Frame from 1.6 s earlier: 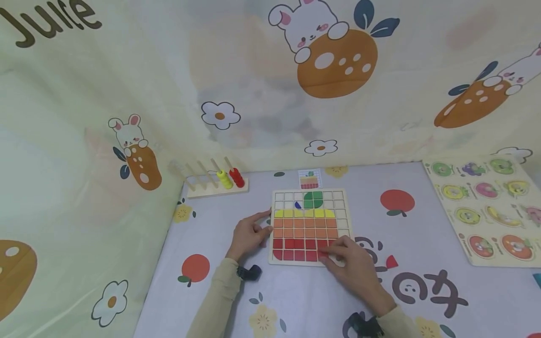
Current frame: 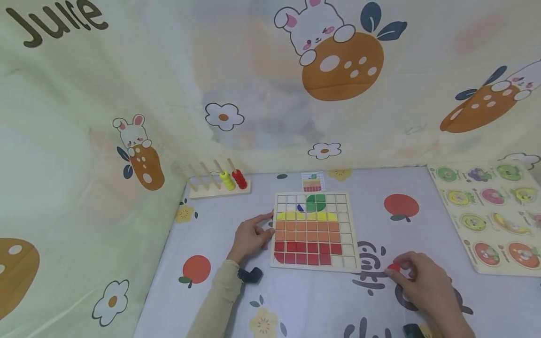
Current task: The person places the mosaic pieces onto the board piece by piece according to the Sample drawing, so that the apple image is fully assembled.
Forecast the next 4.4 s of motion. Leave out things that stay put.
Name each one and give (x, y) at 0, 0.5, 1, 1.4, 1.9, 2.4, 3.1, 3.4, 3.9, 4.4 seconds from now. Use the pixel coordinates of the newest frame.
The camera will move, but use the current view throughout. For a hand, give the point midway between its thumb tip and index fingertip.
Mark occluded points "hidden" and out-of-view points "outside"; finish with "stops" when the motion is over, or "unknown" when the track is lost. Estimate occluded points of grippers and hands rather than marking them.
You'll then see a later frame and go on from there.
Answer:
red quarter-circle mosaic tile: (394, 268) (401, 259) (408, 250) (394, 252) (393, 253) (363, 252) (340, 261) (335, 259) (335, 259) hidden
right hand: (396, 264) (404, 252) (413, 244) (402, 243) (397, 245) (370, 245) (346, 253) stops

